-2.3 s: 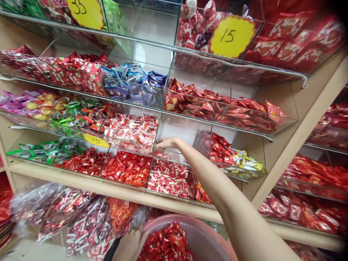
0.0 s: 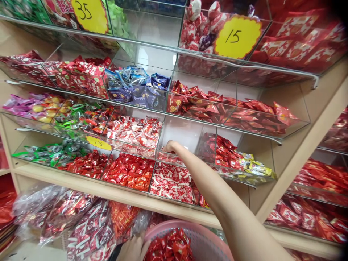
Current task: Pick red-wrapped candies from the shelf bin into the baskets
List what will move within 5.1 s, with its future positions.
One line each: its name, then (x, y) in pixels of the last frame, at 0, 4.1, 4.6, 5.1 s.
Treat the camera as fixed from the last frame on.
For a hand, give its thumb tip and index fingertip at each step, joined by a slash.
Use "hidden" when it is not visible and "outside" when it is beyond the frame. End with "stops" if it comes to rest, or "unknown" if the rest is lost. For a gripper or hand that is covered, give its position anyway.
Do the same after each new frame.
handful of red-wrapped candies: (170, 154) (168, 155) (188, 150) (189, 154)
right hand: (158, 155)/(165, 155) (155, 162)/(161, 158) (180, 152)/(184, 151) (178, 159)/(183, 159)

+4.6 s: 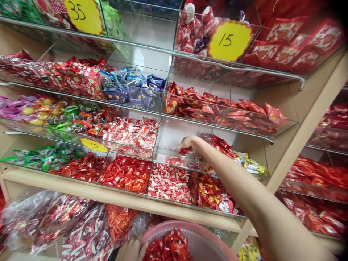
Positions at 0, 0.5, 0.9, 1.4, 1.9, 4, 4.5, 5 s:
pink plastic basket: (184, 249) (187, 251) (187, 251) (188, 253) (187, 253) (189, 259) outside outside
handful of red-wrapped candies: (185, 151) (186, 154) (187, 152) (179, 156) (175, 158) (180, 157) (190, 146) (185, 206)
right hand: (177, 153)/(181, 152) (176, 159)/(180, 160) (179, 152)/(183, 153) (167, 164)/(173, 161) (168, 164)/(172, 159) (170, 154)/(176, 158) (182, 149)/(186, 152) unknown

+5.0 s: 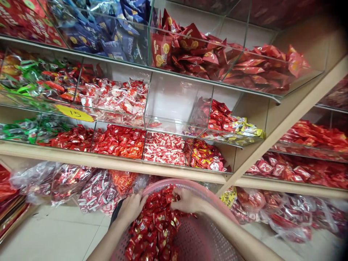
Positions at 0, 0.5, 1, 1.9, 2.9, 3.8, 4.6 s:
pink plastic basket: (177, 226) (175, 229) (176, 214) (179, 202) (181, 203) (182, 202) (184, 208)
handful of red-wrapped candies: (177, 167) (173, 208) hidden hidden hidden hidden hidden

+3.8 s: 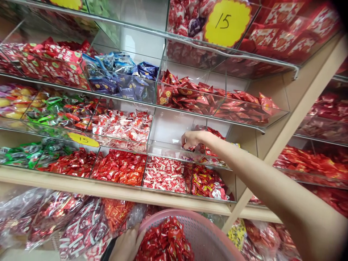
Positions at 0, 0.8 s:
pink plastic basket: (185, 241) (188, 251)
right hand: (186, 151)/(185, 148) (185, 159)/(184, 154)

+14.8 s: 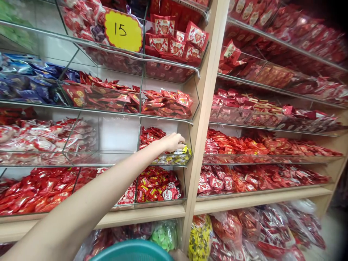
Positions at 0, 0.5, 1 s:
left hand: (184, 146)/(184, 146) (181, 138)/(179, 141) (185, 150)/(182, 148)

